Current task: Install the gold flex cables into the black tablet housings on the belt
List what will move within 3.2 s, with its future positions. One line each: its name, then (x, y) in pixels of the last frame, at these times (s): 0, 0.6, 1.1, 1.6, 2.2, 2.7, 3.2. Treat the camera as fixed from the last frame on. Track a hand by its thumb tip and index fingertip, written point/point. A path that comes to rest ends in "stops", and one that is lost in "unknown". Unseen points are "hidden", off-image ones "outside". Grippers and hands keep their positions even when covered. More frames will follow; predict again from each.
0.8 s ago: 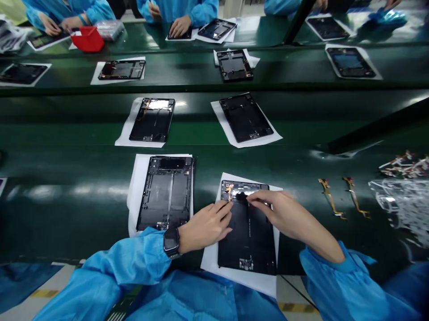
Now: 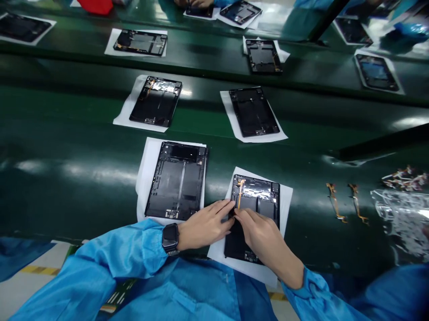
black tablet housing with white liner sheet: (253, 218) (253, 218) (253, 218) (254, 221) (263, 148) (276, 126) (276, 126)
black tablet housing with white liner sheet: (177, 181) (177, 181) (177, 181) (177, 181) (177, 181) (177, 181) (178, 194)
gold flex cable: (239, 196) (239, 197) (239, 197) (239, 204) (251, 134) (257, 114) (257, 114)
gold flex cable: (335, 203) (335, 203) (335, 203) (335, 203) (329, 194) (317, 194) (304, 195)
left hand: (229, 230)/(234, 218) (228, 226)/(232, 218) (227, 227)/(235, 216) (247, 185)/(245, 177) (278, 115)/(274, 116) (240, 115)/(235, 112) (184, 149)/(180, 149)
right hand: (242, 217)/(235, 214) (240, 218)/(232, 214) (239, 216)/(238, 219) (287, 199)/(281, 198) (346, 183)/(339, 182) unknown

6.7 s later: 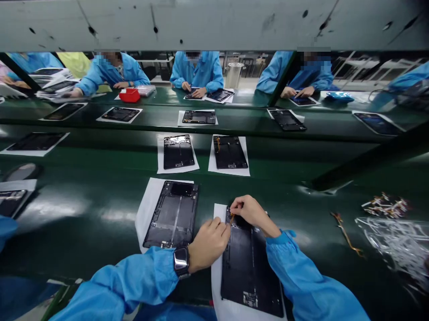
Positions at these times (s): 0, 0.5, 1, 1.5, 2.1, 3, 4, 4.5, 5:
left hand: (225, 233)/(229, 229) (229, 241)/(235, 236) (234, 240)/(238, 237) (233, 244)/(238, 243) (230, 245)/(237, 242) (232, 247)/(236, 244) (235, 244)/(236, 243) (235, 244)/(237, 243) (231, 246)/(236, 242)
right hand: (232, 210)/(232, 211) (233, 212)/(239, 207) (233, 214)/(237, 205) (234, 213)/(238, 206) (234, 213)/(239, 207) (234, 212)/(238, 206) (239, 247)/(234, 243) (271, 243)/(270, 242) (340, 226)/(343, 237)

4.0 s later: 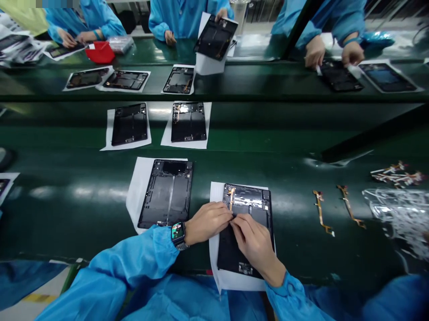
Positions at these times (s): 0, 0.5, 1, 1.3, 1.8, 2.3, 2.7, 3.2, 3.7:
left hand: (232, 222)/(233, 220) (232, 222)/(233, 220) (228, 223)/(232, 220) (228, 224)/(231, 220) (229, 227)/(230, 222) (231, 233)/(233, 219) (227, 234)/(232, 224) (217, 227)/(227, 214) (223, 239)/(225, 211)
right hand: (235, 224)/(231, 221) (270, 220)/(269, 219) (349, 200)/(348, 210) (248, 195)/(251, 199) (233, 196)/(239, 197) (234, 195)/(239, 195) (252, 217)/(245, 219) (241, 223)/(240, 225) (237, 227)/(228, 226)

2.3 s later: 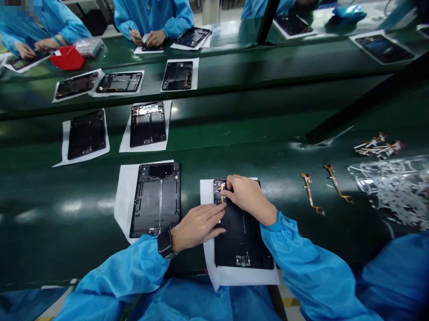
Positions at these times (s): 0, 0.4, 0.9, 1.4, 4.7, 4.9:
black tablet housing with white liner sheet: (242, 225) (242, 225) (242, 225) (242, 225) (235, 196) (228, 165)
black tablet housing with white liner sheet: (86, 135) (86, 135) (86, 135) (86, 135) (167, 101) (127, 101)
gold flex cable: (223, 197) (222, 198) (222, 202) (223, 201) (217, 177) (210, 150)
left hand: (224, 230)/(225, 215) (220, 231)/(225, 220) (210, 225)/(218, 211) (217, 237)/(216, 208) (116, 132)/(131, 132) (114, 149)/(129, 145)
right hand: (224, 191)/(229, 190) (242, 211)/(236, 213) (232, 219)/(232, 221) (229, 222)/(221, 223) (229, 156)/(230, 157) (220, 132)/(221, 132)

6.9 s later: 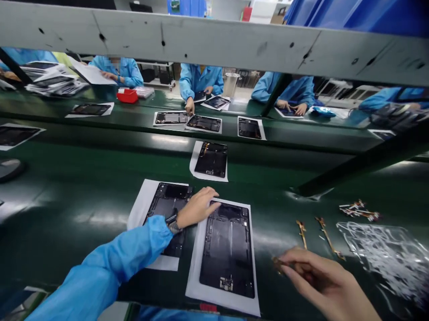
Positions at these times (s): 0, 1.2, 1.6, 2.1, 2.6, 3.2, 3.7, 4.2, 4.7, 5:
gold flex cable: (277, 265) (215, 217) stops
left hand: (220, 206)/(221, 201) (213, 231)/(215, 230) (213, 233)/(216, 231) (213, 235)/(217, 232) (214, 235)/(217, 233) (214, 235)/(217, 233) (212, 244)/(216, 234) (209, 239)/(212, 236) (208, 242)/(213, 232) (209, 238)/(210, 236)
right hand: (284, 272)/(279, 263) (216, 204)/(215, 203) (215, 207)/(219, 199) (217, 205)/(220, 200) (217, 207)/(222, 201) (217, 207)/(223, 201) (238, 214)/(232, 213) (235, 238)/(232, 237) (227, 239)/(225, 235) (228, 238)/(225, 234)

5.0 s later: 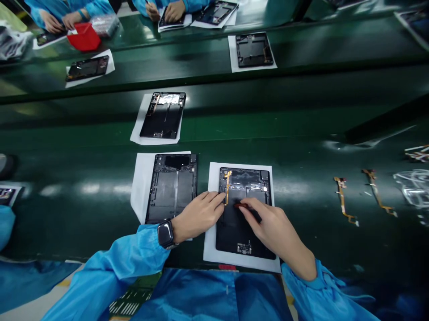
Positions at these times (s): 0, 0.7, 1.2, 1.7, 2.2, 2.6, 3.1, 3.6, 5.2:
black tablet housing with white liner sheet: (245, 212) (245, 212) (245, 212) (245, 212) (245, 212) (245, 212) (245, 212) (244, 212) (204, 111)
black tablet housing with white liner sheet: (172, 189) (172, 189) (172, 189) (172, 189) (172, 189) (172, 189) (172, 189) (172, 189) (172, 201)
gold flex cable: (227, 188) (226, 189) (222, 190) (216, 190) (215, 192) (214, 191) (228, 192) (236, 192) (185, 99)
small reddish-brown pry tool: (241, 205) hidden hidden (223, 206) (224, 207) hidden hidden hidden hidden
left hand: (220, 210)/(222, 207) (220, 209)/(221, 205) (218, 208)/(220, 197) (219, 219)/(220, 198) (221, 220)/(220, 199) (220, 221)/(220, 200) (231, 217)/(229, 192) (233, 166)/(231, 164) (170, 157)/(167, 162)
right hand: (244, 209)/(240, 204) (234, 206)/(232, 206) (226, 208)/(223, 210) (227, 212)/(224, 207) (228, 210)/(228, 208) (222, 208)/(221, 208) (316, 202)/(311, 205) (408, 228)/(385, 223) unknown

